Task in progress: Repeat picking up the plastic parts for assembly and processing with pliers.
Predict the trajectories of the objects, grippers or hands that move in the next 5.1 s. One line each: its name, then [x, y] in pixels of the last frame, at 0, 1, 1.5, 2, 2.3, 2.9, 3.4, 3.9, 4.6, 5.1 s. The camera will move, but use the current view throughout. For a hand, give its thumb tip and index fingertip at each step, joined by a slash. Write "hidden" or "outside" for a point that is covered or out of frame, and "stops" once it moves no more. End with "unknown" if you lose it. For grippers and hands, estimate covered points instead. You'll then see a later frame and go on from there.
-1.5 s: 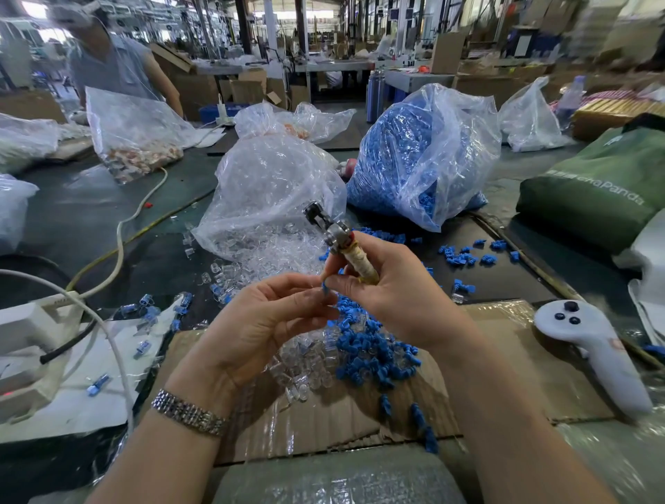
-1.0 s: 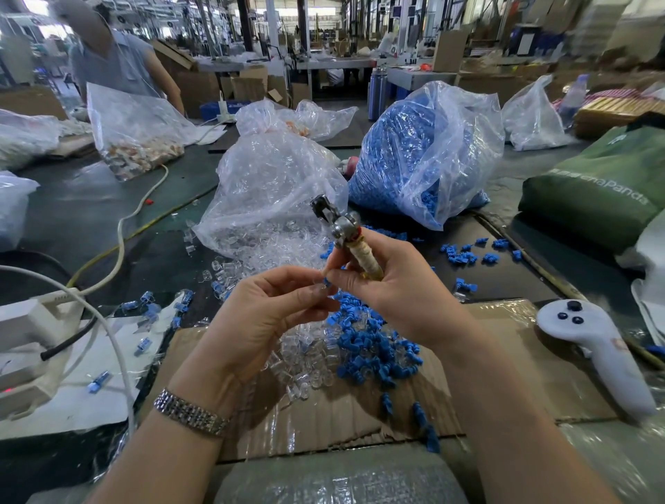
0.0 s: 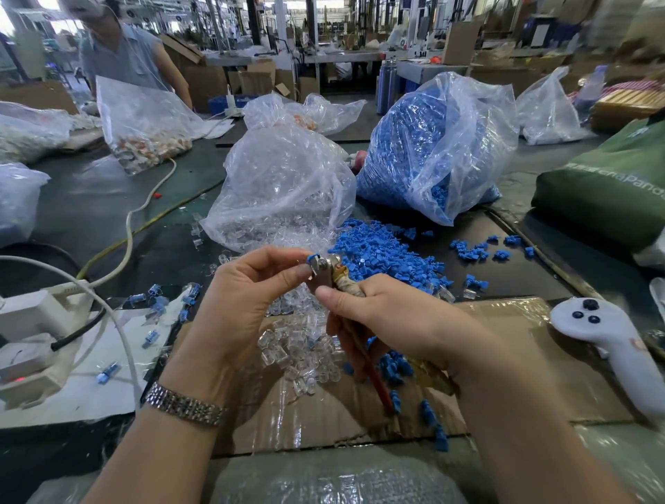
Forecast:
pliers with taped handle: [343, 291] [373, 276] [375, 264] [357, 282] [350, 288] [381, 241] [358, 245] [367, 242] [366, 244] [365, 248]
blue and clear plastic connector: hidden hidden hidden hidden [300, 285] [316, 280] [338, 287] [332, 279] [333, 279] [330, 270]
left hand: [308, 274]/[309, 258] [290, 297]/[296, 277] [297, 289]/[293, 294] [293, 279]/[287, 276] [294, 286]/[293, 275] [307, 291]/[311, 276] [331, 300]/[340, 279] [325, 292]/[335, 270] [325, 293]/[335, 272] [324, 286]/[328, 265]
right hand: [313, 288]/[332, 337] [391, 297]/[391, 294] [371, 292]/[382, 284] [356, 310]/[361, 299] [355, 309]/[359, 305] [364, 269]/[373, 269] [337, 269]/[344, 268] [338, 267]/[350, 272] [335, 272]/[336, 273] [339, 275]/[337, 271]

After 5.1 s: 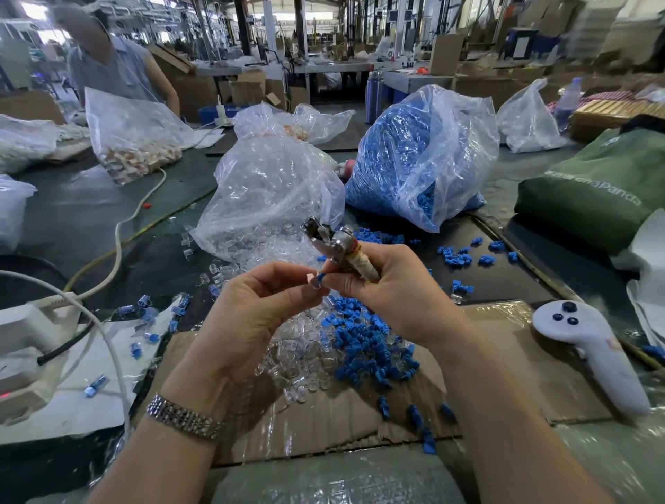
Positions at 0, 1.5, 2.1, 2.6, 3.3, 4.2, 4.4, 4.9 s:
pliers with taped handle: [351, 256] [324, 296] [316, 295] [355, 274] [340, 276] [341, 248] [323, 267] [355, 247]
blue and clear plastic connector: [318, 279] [296, 264] [248, 239] [209, 301] [160, 376] stops
left hand: [312, 294]/[315, 274] [292, 278]/[293, 258] [247, 255]/[243, 243] [267, 311]/[268, 298] [291, 309]/[289, 300] [310, 288]/[304, 288] [308, 289]/[304, 287] [310, 294]/[318, 291]
right hand: [327, 283]/[325, 279] [294, 291]/[321, 340] [301, 316]/[307, 337] [365, 299]/[372, 290] [339, 300]/[354, 289] [323, 274]/[325, 274] [321, 286]/[312, 281] [331, 272]/[334, 280]

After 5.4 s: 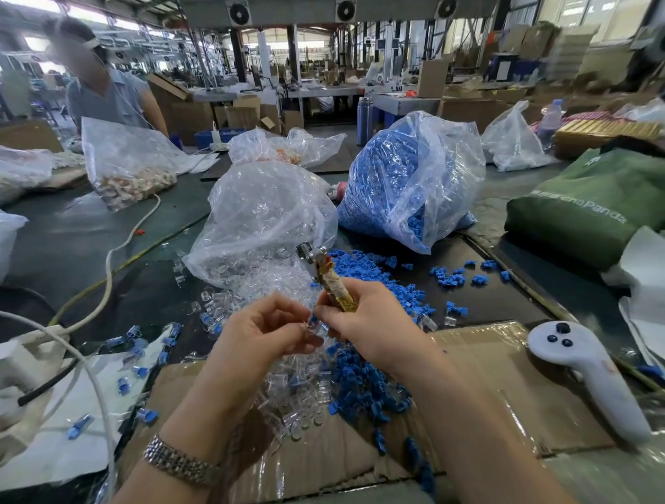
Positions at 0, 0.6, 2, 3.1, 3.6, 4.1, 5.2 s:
pliers with taped handle: [332, 283] [329, 286] [315, 323] [304, 322] [356, 287] [354, 291] [339, 294]
blue and clear plastic connector: [315, 322] [312, 317] [280, 294] [272, 288] hidden hidden hidden
left hand: [309, 332]/[308, 319] [303, 332]/[313, 315] [277, 308]/[278, 286] [266, 301]/[270, 285] [197, 304]/[196, 299] [270, 336]/[264, 340] [277, 324]/[273, 321]
right hand: [315, 310]/[320, 319] [315, 313]/[316, 319] [297, 330]/[302, 368] [281, 332]/[287, 367] [347, 319]/[355, 327] [354, 321]/[369, 313] [361, 316]/[358, 310]

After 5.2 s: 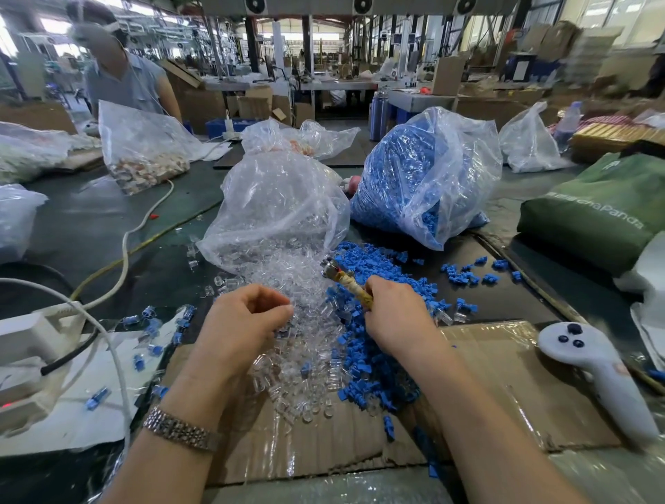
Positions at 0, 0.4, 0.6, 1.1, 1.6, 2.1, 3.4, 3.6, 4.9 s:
pliers with taped handle: [351, 285] [380, 256] [381, 261] [344, 299] [364, 266] [356, 252] [322, 310] [325, 310] [380, 303]
blue and clear plastic connector: hidden [310, 313] [311, 311] [308, 311] [316, 307] [323, 295] [291, 277] [292, 277] hidden
left hand: [291, 310]/[288, 307] [302, 314]/[307, 304] [301, 313]/[307, 303] [302, 312]/[307, 300] [308, 314]/[317, 303] [314, 310]/[314, 295] [287, 289]/[287, 269] [288, 292]/[291, 273] [264, 318]/[263, 315]
right hand: [372, 308]/[370, 301] [364, 291]/[364, 290] [373, 295]/[375, 295] [355, 330]/[361, 318] [359, 289]/[355, 295] [334, 288]/[330, 292] [309, 318]/[309, 352] [305, 315]/[320, 357] [365, 317]/[398, 297]

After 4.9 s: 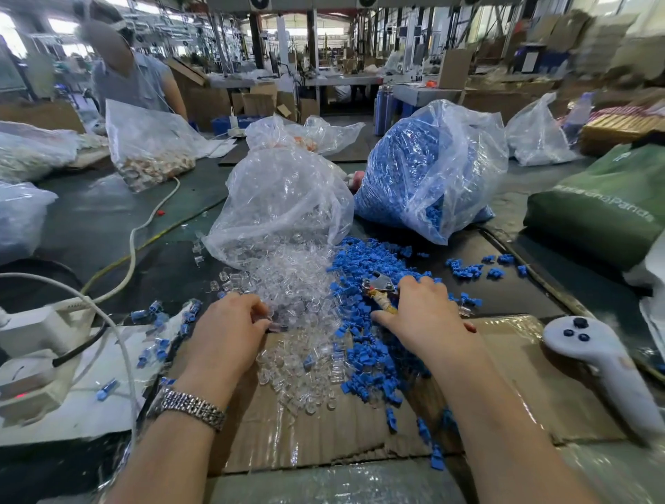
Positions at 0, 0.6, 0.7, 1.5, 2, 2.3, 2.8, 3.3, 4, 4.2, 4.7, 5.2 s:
pliers with taped handle: [383, 297] [388, 287] [388, 287] [388, 287] [388, 287] [388, 287] [387, 296] [395, 271] [334, 305] [335, 305] [357, 281] [388, 294]
blue and clear plastic connector: hidden hidden [298, 308] [319, 300] [327, 296] [326, 304] [319, 293] [299, 272] [301, 277] [301, 278] [236, 278] hidden
left hand: [268, 313]/[267, 310] [290, 304]/[284, 298] [295, 308]/[288, 299] [316, 313]/[325, 292] [322, 311]/[324, 296] [324, 320]/[328, 302] [313, 308]/[318, 292] [296, 290]/[299, 275] [301, 291]/[302, 275] [301, 291]/[303, 278] [241, 281]/[238, 274] [256, 313]/[260, 301]
right hand: [369, 311]/[402, 291] [350, 332]/[350, 330] [357, 330]/[352, 331] [343, 281]/[342, 283] [339, 294]/[336, 293] [333, 300]/[329, 299] [383, 312]/[415, 308] [377, 285]/[384, 301] [324, 324]/[332, 344] [322, 318]/[328, 344] [343, 291]/[353, 315] [379, 305]/[405, 296]

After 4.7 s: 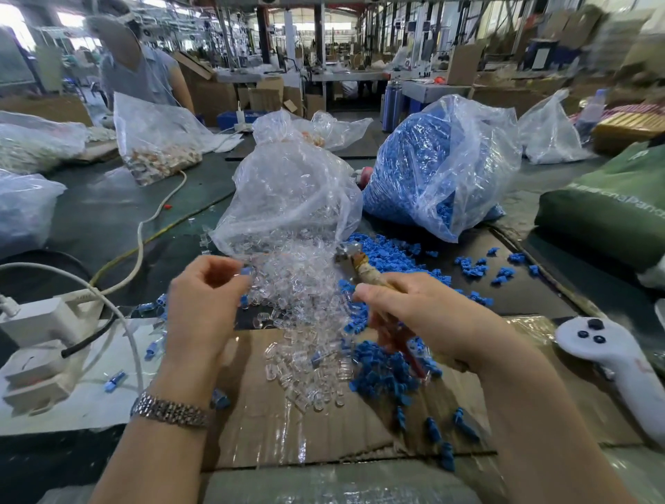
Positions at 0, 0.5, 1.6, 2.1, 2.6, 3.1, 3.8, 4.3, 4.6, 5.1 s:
pliers with taped handle: [370, 277] [398, 292] [472, 324] [472, 324] [472, 324] [472, 324] [401, 300] [379, 286] [346, 302] [348, 302]
blue and clear plastic connector: hidden hidden [295, 290] [315, 297] [327, 291] [337, 291] [329, 284] [304, 263] [308, 266] [317, 272]
left hand: [249, 275]/[247, 268] [263, 308]/[267, 296] [295, 295]/[289, 288] [306, 305]/[306, 286] [325, 305]/[329, 282] [329, 307]/[333, 292] [326, 301]/[326, 284] [299, 279]/[296, 263] [305, 281]/[301, 265] [311, 289]/[311, 274]
right hand: [353, 287]/[363, 312] [387, 303]/[415, 294] [363, 317]/[362, 306] [376, 305]/[379, 305] [355, 275]/[353, 270] [344, 291]/[342, 290] [399, 321]/[425, 313] [364, 294]/[355, 317] [338, 322]/[331, 336] [326, 306]/[340, 343]

